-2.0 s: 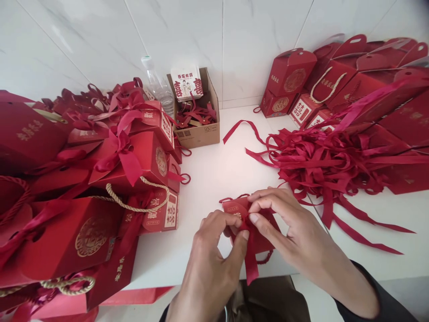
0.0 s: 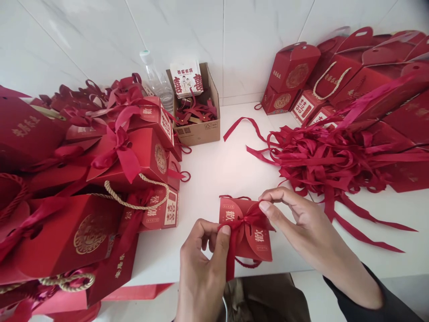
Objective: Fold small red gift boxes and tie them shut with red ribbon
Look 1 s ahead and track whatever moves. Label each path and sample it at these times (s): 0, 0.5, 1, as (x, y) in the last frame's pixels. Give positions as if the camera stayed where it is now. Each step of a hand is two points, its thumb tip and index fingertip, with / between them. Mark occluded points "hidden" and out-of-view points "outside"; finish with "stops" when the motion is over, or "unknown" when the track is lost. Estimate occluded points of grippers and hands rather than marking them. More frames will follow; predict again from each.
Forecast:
left hand: (226, 223)/(223, 244) (223, 220)/(224, 232) (225, 222)/(222, 221)

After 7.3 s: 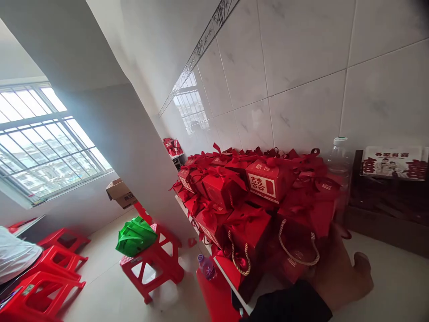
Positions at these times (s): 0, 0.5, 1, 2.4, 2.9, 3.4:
left hand: (394, 275)/(350, 229) (366, 257)/(336, 219) (370, 249)/(350, 222) outside unknown

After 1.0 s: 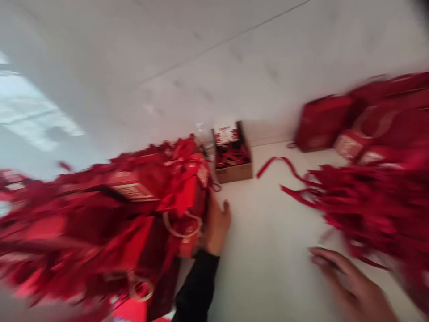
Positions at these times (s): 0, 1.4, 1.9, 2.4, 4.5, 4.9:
small red gift box with plain rounded flaps: hidden outside outside (374, 209) (267, 262) (268, 261)
red satin ribbon: hidden (302, 215) (298, 224) (296, 234) (307, 265) (304, 267)
left hand: (229, 198)/(219, 187) (253, 217)/(260, 227) unknown
right hand: (318, 260)/(310, 258) (315, 203)/(314, 209) unknown

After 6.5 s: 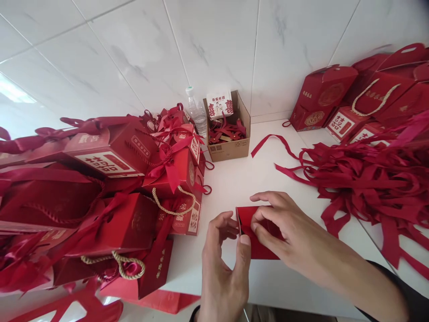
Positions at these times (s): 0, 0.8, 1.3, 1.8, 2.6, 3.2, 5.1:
small red gift box with plain rounded flaps: (257, 233) (270, 232) (282, 240) (284, 240) (289, 241) (290, 240) (297, 240)
red satin ribbon: (253, 231) (236, 232) (244, 248) (263, 241) (262, 236) (262, 239) (321, 234)
left hand: (238, 230)/(232, 217) (217, 226)/(220, 233) (198, 252)/(192, 266) unknown
right hand: (255, 220)/(257, 234) (275, 228)/(266, 203) (294, 243)/(290, 209) (306, 231)/(309, 241) (303, 230)/(310, 241) (301, 227)/(326, 250) (349, 212)/(367, 251)

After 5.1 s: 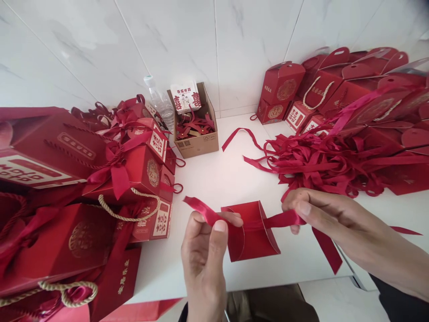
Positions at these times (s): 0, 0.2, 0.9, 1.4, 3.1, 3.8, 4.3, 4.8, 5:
small red gift box with plain rounded flaps: (250, 231) (254, 232) (259, 236) (262, 241) (261, 241) (261, 239) (266, 240) stops
red satin ribbon: (269, 222) (272, 219) (234, 214) (237, 223) (253, 233) (256, 233) (260, 234) (265, 234) (266, 229)
left hand: (218, 219)/(224, 223) (242, 214)/(240, 217) (244, 210)/(260, 215) (254, 217)/(250, 220) (233, 231)/(233, 243) (213, 224)/(225, 232) (209, 227)/(225, 219) (262, 243)/(261, 219) (259, 242)/(260, 222)
right hand: (290, 198)/(306, 229) (276, 203)/(296, 233) (266, 211)/(257, 213) (258, 220)/(249, 219) (284, 224)/(286, 235) (286, 228)/(284, 229) (300, 225)/(300, 213) (283, 218)/(293, 234) (287, 216)/(288, 220)

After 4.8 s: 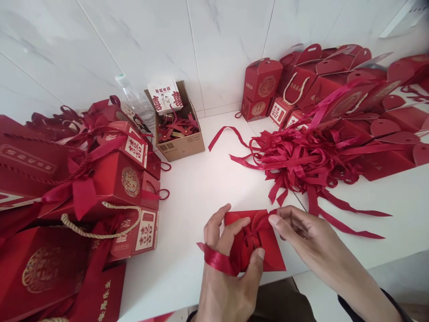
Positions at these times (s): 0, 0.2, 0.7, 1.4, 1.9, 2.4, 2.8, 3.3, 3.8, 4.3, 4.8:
small red gift box with plain rounded flaps: (255, 241) (255, 240) (254, 240) (254, 240) (255, 240) (258, 250) (257, 240) (253, 240) stops
left hand: (250, 245)/(248, 220) (247, 244)/(247, 223) (252, 242)/(252, 234) (220, 231)/(224, 248) (200, 232)/(202, 221) (223, 180)/(229, 164) (225, 183)/(220, 169) (249, 254)/(246, 219) (245, 245)/(241, 216) (246, 244)/(245, 223) (245, 244)/(245, 233)
right hand: (269, 217)/(280, 232) (272, 215)/(274, 218) (262, 222)/(270, 221) (287, 211)/(275, 206) (294, 211)/(284, 215) (270, 182)/(257, 187) (268, 183)/(263, 189) (264, 235)/(261, 238) (272, 237)/(275, 245) (268, 226)/(266, 229) (264, 233)/(264, 241)

